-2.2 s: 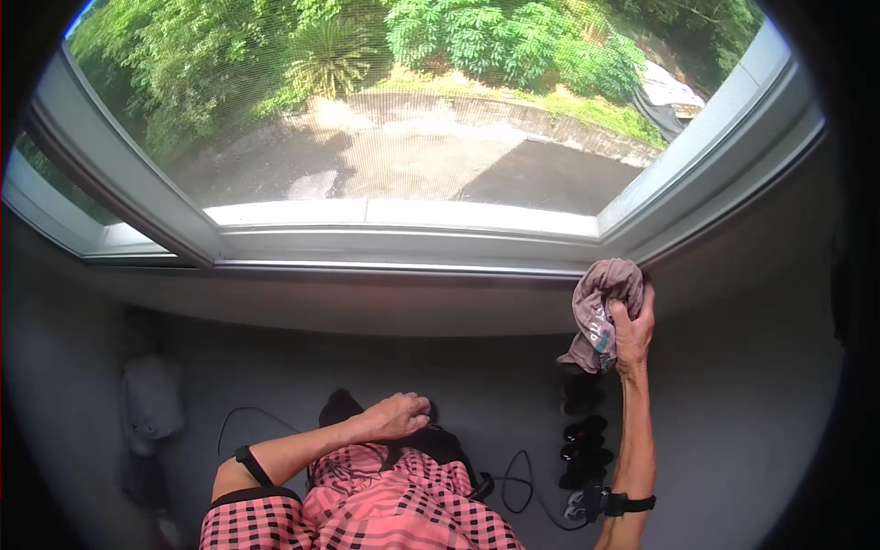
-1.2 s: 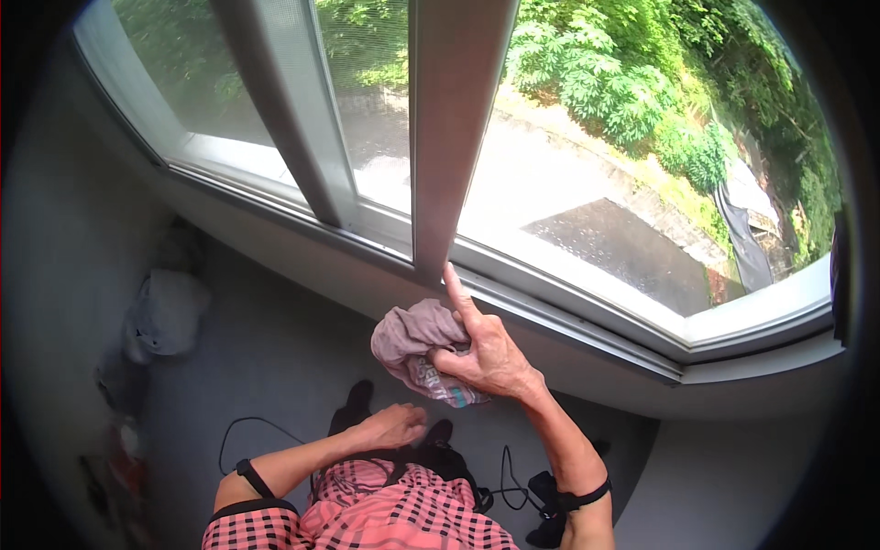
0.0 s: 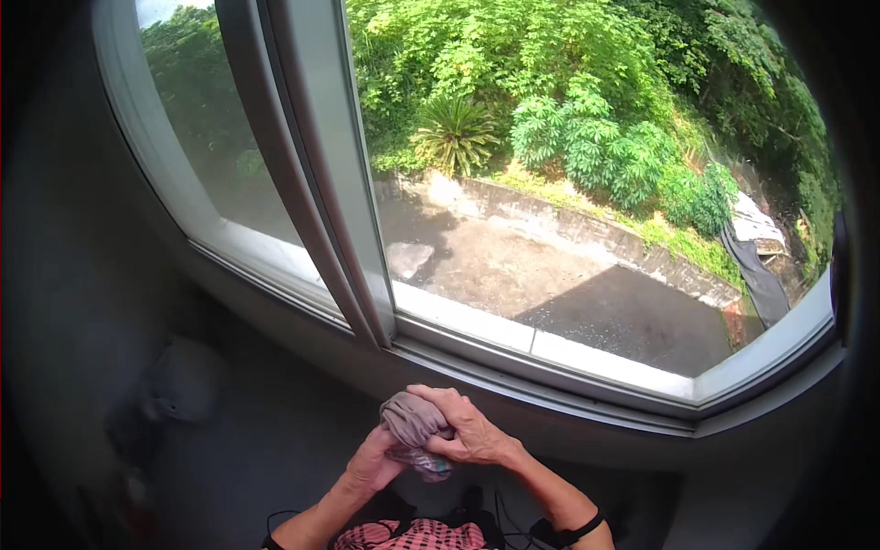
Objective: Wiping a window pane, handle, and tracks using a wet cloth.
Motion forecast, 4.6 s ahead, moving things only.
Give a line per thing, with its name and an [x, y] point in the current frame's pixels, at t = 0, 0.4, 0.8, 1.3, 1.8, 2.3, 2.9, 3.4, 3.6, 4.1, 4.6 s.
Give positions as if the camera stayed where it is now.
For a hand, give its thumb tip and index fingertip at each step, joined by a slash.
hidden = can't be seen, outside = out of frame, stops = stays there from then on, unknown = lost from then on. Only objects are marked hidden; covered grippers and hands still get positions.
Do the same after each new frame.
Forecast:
mauve cleaning cloth: [415, 430] outside hidden hidden [256, 98] [429, 303] [481, 260] [517, 71] hidden hidden hidden
right hand: [428, 443]/[416, 390] [476, 371]/[482, 349] [469, 379]/[475, 355] [466, 378]/[471, 355] [472, 384]/[475, 366] [476, 379]/[478, 370] [467, 377]/[471, 368] [475, 371]/[476, 367] [480, 367]/[480, 361] [473, 373]/[474, 366] [460, 386]/[462, 380]

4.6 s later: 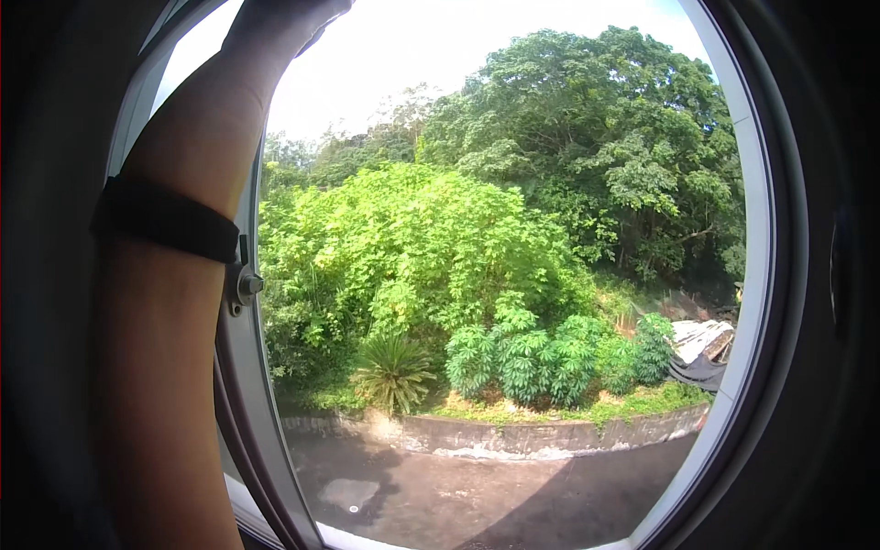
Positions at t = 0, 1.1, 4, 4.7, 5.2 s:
mauve cleaning cloth: [305, 16] [284, 21] [697, 381] outside [656, 416]
left hand: outside [315, 9]/outside [727, 394]/[731, 381] outside/[613, 542] [662, 318]/[686, 302]

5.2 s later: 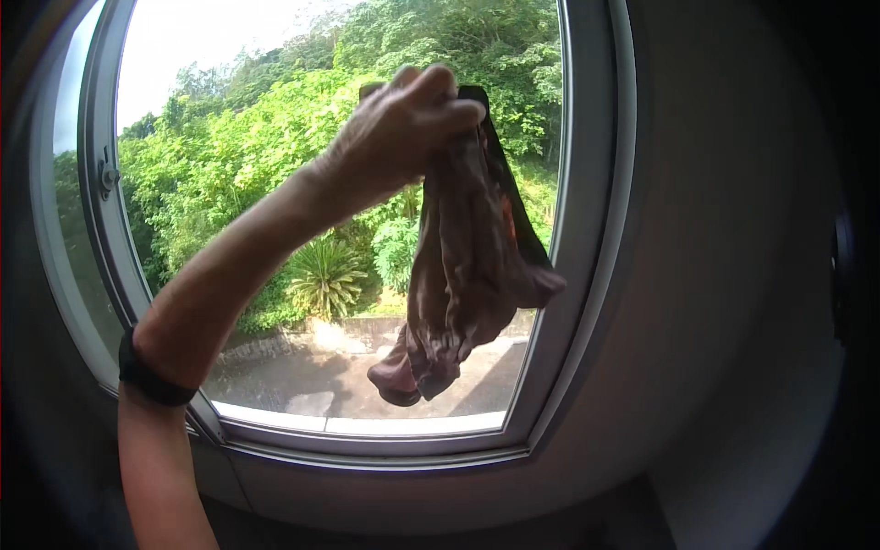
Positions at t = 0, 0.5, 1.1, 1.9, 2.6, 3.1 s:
mauve cleaning cloth: [461, 247] [437, 280] [395, 414] [238, 125] [213, 242] [272, 40]
left hand: [451, 142]/[468, 121] [411, 192]/[418, 174] [391, 376]/[400, 362] [199, 97]/[172, 60] [240, 331]/[221, 295] outside
right hand: outside [482, 543]/[478, 538] [393, 445]/[417, 407] [233, 1]/outside [176, 298]/[163, 286] outside

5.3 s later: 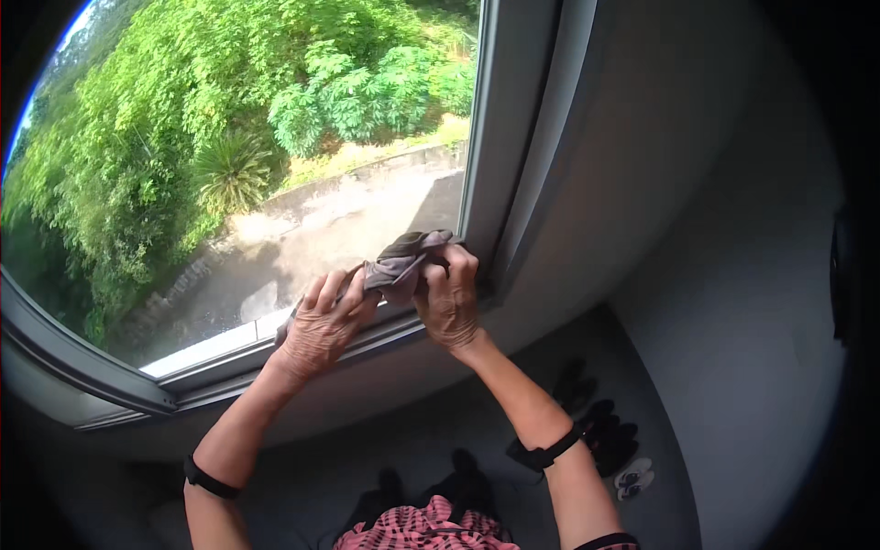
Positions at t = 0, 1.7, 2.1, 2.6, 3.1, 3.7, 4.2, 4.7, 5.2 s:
mauve cleaning cloth: [396, 268] [393, 317] [207, 396] [375, 329] [180, 338] [156, 383] [399, 155] hidden hidden
left hand: [355, 309]/[383, 281] [354, 375]/[355, 347] [186, 419]/[173, 395] [346, 346]/[346, 306] [168, 388]/[144, 359] [163, 412]/[149, 396] [363, 236]/[343, 139] unknown
right hand: [427, 268]/[431, 253] [418, 314]/[414, 298] [210, 399]/[200, 372] [380, 328]/[392, 292] [191, 351]/[173, 311] [167, 393]/[149, 363] [418, 176]/[412, 147] outside unknown

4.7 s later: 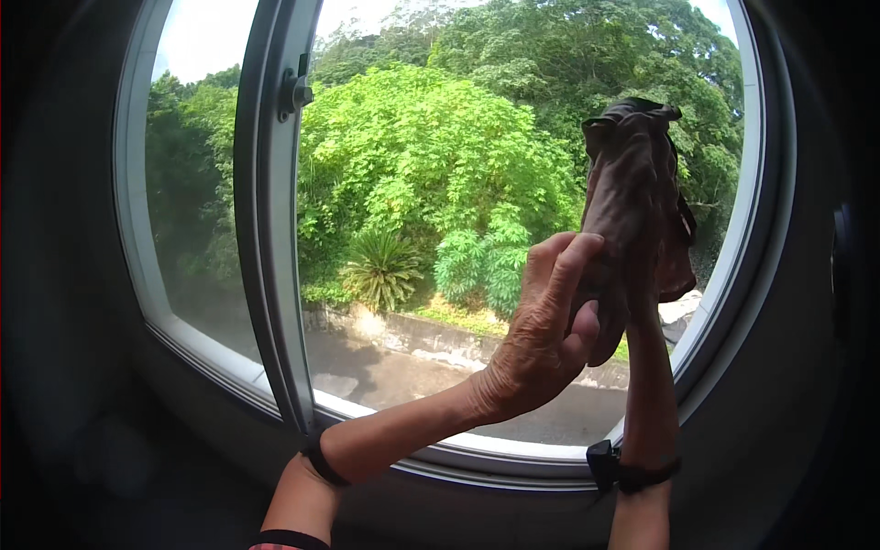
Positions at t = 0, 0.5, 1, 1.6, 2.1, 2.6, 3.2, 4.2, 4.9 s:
mauve cleaning cloth: [630, 206] [419, 3] [379, 135] [337, 242] [353, 423] [383, 443] [535, 466] [442, 453] [530, 471]
left hand: [590, 305]/[596, 232] [440, 128]/[428, 75] [418, 319]/[420, 275] [366, 413]/[367, 387] [366, 483]/[377, 472] [375, 462]/[382, 450] [534, 487]/[537, 471] [454, 479]/[455, 458] [524, 511]/[541, 492]
right hand: [617, 196]/[614, 171] outside [395, 79]/[367, 59] [339, 233]/[315, 195] [344, 427]/[333, 402] [379, 454]/[376, 440] [545, 476]/[548, 458] [459, 474]/[462, 454] [529, 485]/[548, 480]

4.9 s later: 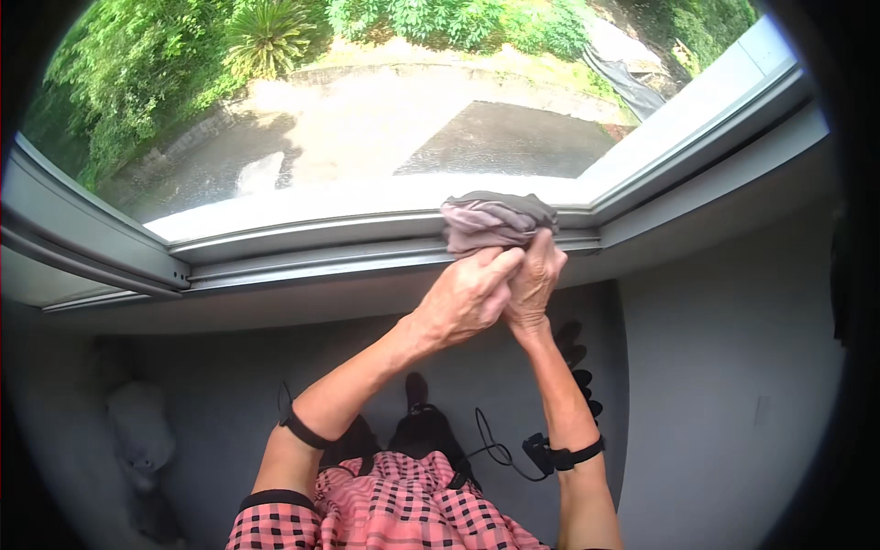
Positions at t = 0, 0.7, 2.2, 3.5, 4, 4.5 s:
mauve cleaning cloth: [495, 223] [280, 312] [462, 354] [269, 356] [278, 361] [320, 350]
left hand: [500, 287]/[518, 258] [223, 369]/[255, 319] [465, 403]/[468, 366] [310, 390]/[308, 377] [300, 384]/[293, 367] [344, 375]/[342, 357]
right hand: [497, 243]/[521, 234] [280, 395]/[251, 367] [469, 251]/[486, 259] [233, 263]/[222, 246] [215, 286]/[213, 271] [273, 276]/[287, 273]

